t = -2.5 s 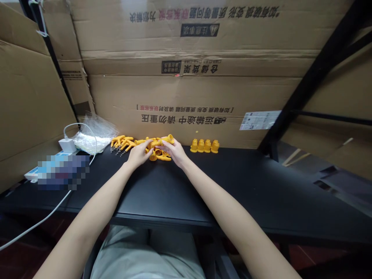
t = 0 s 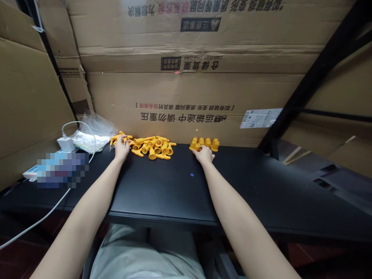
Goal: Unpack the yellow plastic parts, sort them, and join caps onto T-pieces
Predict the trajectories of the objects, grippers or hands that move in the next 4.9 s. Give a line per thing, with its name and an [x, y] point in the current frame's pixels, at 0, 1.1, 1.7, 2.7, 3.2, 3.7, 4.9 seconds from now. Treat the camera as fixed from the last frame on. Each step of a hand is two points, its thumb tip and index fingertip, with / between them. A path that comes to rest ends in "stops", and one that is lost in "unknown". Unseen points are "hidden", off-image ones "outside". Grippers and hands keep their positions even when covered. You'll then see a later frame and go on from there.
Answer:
yellow T-piece with metal spiral: hidden hidden hidden hidden hidden [136, 144] [149, 141]
left hand: [128, 142]/[128, 137] [123, 139]/[122, 136] [123, 142]/[124, 138] [132, 145]/[128, 139] [128, 144]/[126, 142] [139, 146]/[139, 141] [150, 144]/[154, 138]
right hand: [193, 150]/[197, 148] [181, 145]/[179, 142] [176, 149]/[173, 145] [176, 150]/[173, 146] [174, 150]/[171, 148] [174, 151]/[171, 148] [165, 138]/[161, 138]

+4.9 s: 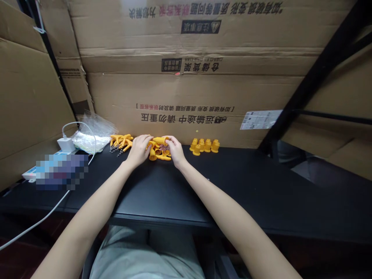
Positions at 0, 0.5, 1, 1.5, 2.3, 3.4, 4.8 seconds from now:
yellow T-piece with metal spiral: [149, 142] [143, 142] [147, 145] [145, 144] [123, 137] [122, 138] hidden
yellow plastic cap: [163, 140] [158, 148] [163, 144] [163, 143] hidden [204, 150] [203, 150]
left hand: [150, 145]/[154, 139] [139, 144]/[143, 136] [146, 147]/[146, 143] [144, 147]/[144, 143] [128, 145]/[130, 138] [131, 145]/[129, 139] [142, 144]/[138, 146]
right hand: [165, 139]/[161, 139] [156, 145]/[155, 149] [166, 145]/[161, 142] [168, 146]/[164, 143] unknown

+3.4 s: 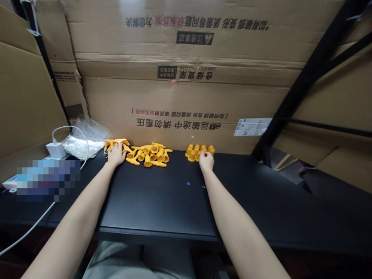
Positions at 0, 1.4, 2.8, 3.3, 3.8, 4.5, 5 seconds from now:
yellow T-piece with metal spiral: hidden [135, 149] [134, 130] [149, 136] [139, 144] [140, 156] [144, 150]
yellow plastic cap: hidden hidden [135, 140] [150, 150] [153, 152] [156, 154] [157, 154]
left hand: [126, 150]/[124, 144] [137, 150]/[133, 151] [138, 137]/[136, 132] [149, 148]/[152, 143] [139, 150]/[144, 142] [146, 161]/[146, 161] [145, 158]/[147, 151]
right hand: [202, 152]/[200, 153] [202, 152]/[200, 153] [180, 142]/[178, 144] [148, 150]/[148, 153] [152, 153]/[151, 151] [161, 153]/[157, 154] [158, 158]/[156, 155]

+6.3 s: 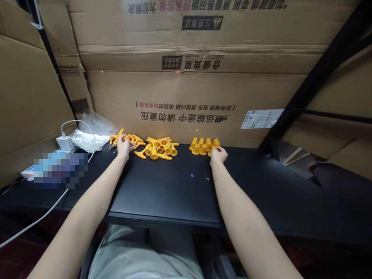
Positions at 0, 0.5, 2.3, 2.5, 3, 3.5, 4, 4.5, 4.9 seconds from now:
yellow T-piece with metal spiral: hidden hidden [139, 139] [140, 139] [146, 140] [147, 138] [147, 146] [149, 138] [146, 142]
yellow plastic cap: hidden hidden [146, 140] [149, 139] [159, 137] [160, 143] stops
left hand: [128, 139]/[127, 133] [126, 141]/[127, 134] [147, 141]/[144, 141] unknown
right hand: [213, 149]/[215, 146] [209, 152]/[212, 146] [210, 149]/[212, 143] [211, 149]/[214, 142] [170, 143]/[170, 132] [162, 145]/[160, 142] [164, 145]/[161, 146] [162, 149]/[158, 143] [165, 144]/[162, 144]

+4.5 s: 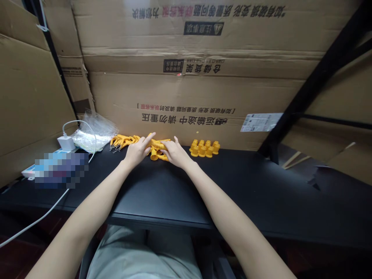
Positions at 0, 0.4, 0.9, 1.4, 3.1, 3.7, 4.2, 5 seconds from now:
yellow T-piece with metal spiral: [149, 139] [147, 143] [137, 139] [122, 135] hidden hidden hidden hidden
yellow plastic cap: [163, 146] [163, 144] [218, 138] hidden [216, 153] stops
yellow T-piece with metal spiral: hidden hidden hidden hidden [148, 143] [148, 142] [146, 148] [122, 136]
yellow plastic cap: hidden hidden hidden hidden [156, 144] [160, 148] [159, 148] [172, 145]
left hand: [147, 147]/[153, 134] [150, 148]/[149, 137] [140, 145]/[141, 146] [129, 144]/[127, 133] [150, 147]/[153, 145] [151, 146]/[151, 141] [149, 150]/[147, 146] [128, 143]/[127, 134]
right hand: [162, 150]/[159, 144] [166, 145]/[162, 145] [213, 138]/[216, 134] unknown

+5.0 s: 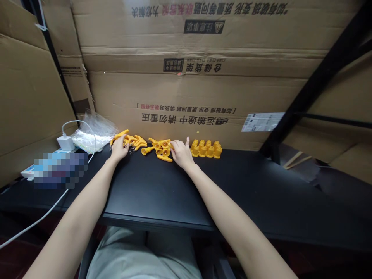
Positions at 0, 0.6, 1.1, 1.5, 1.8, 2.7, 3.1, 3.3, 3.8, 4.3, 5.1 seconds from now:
yellow plastic cap: [173, 145] [175, 142] [214, 142] [198, 149] [196, 151] [197, 155] stops
yellow T-piece with metal spiral: hidden hidden hidden hidden hidden [144, 139] [149, 132] [152, 132] [146, 139] [147, 144] [147, 147]
left hand: [128, 143]/[126, 134] [126, 144]/[124, 139] [128, 147]/[125, 139] [128, 146]/[124, 140] [126, 143]/[125, 139] [150, 149]/[150, 143] [161, 152]/[165, 147] [154, 148]/[161, 143] [148, 145]/[152, 140] [148, 150]/[151, 144] [149, 151]/[151, 146]
right hand: [172, 148]/[168, 144] [175, 145]/[173, 140] [211, 141]/[215, 136] [193, 148]/[196, 146] [194, 153]/[196, 148] [171, 147]/[168, 147] [162, 140]/[157, 144] [162, 143]/[160, 142] [164, 148]/[159, 143] [164, 150]/[159, 145] [165, 150]/[160, 147]

